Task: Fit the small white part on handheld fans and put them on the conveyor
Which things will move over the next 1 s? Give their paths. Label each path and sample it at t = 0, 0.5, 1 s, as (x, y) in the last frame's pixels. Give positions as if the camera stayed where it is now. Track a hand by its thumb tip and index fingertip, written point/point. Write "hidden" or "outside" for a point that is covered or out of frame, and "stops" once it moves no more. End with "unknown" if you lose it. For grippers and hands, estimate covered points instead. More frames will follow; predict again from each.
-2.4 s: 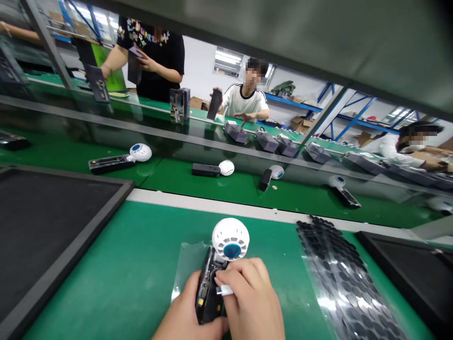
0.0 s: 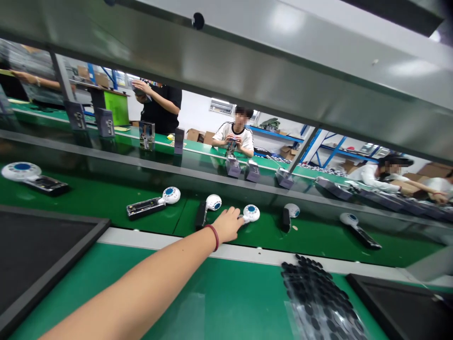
handheld fan with white head and black handle: (241, 218) (246, 239) (179, 338)
left hand: (242, 230)/(242, 222) (254, 244)/(251, 247) outside/(173, 325)

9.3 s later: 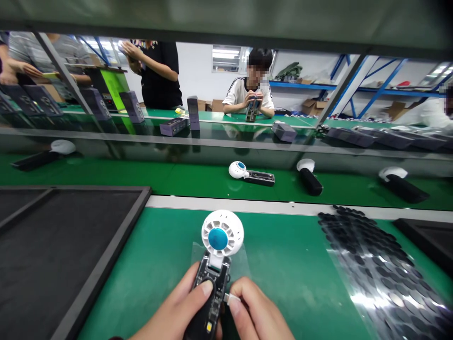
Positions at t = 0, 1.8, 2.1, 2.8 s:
handheld fan with white head and black handle: (214, 271) (244, 171) stops
handheld fan with white head and black handle: (251, 175) (283, 175) (275, 184) (212, 275)
left hand: (214, 276)/(216, 262) (278, 166)/(273, 159) (279, 176)/(270, 153) (208, 231)/(220, 230)

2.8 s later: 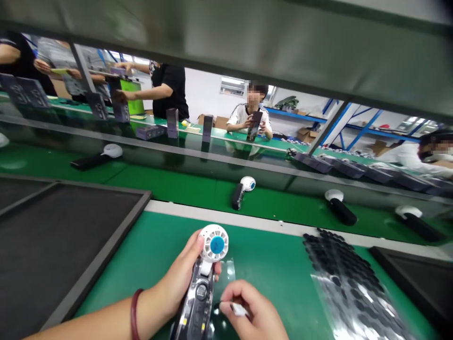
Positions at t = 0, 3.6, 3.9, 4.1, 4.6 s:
handheld fan with white head and black handle: (202, 280) (225, 261) (212, 253) (210, 256) (217, 263)
small white part: (238, 309) hidden (256, 301) (251, 280) (235, 272)
left hand: (204, 238)/(214, 239) (225, 267)/(226, 259) (218, 250)/(220, 247) (213, 247)/(218, 252) (216, 252)/(225, 264)

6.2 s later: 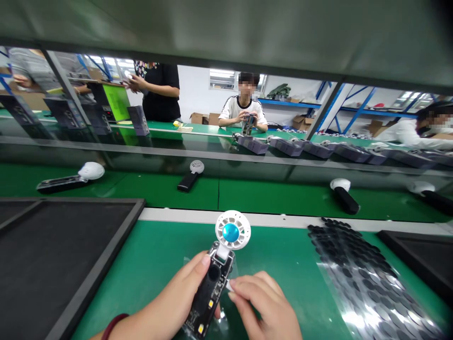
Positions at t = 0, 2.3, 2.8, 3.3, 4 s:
handheld fan with white head and black handle: (217, 272) (195, 179) stops
handheld fan with white head and black handle: (191, 176) (229, 180) (196, 275) (201, 279) (201, 275)
small white part: (230, 285) hidden hidden (241, 298) (219, 281)
left hand: (213, 254)/(222, 264) (230, 184)/(232, 181) (190, 251)/(210, 280) (197, 266)/(210, 286) (203, 267)/(214, 272)

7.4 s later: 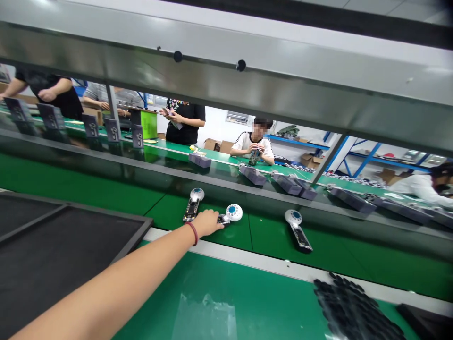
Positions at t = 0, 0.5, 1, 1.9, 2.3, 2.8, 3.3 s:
handheld fan with white head and black handle: (226, 216) (226, 250) (203, 335) (213, 339) (213, 339) outside (199, 333)
left hand: (220, 218)/(219, 214) (223, 237)/(233, 252) outside/(209, 310) outside/(211, 301) outside/(213, 301) outside/(215, 304) (205, 324)/(205, 300)

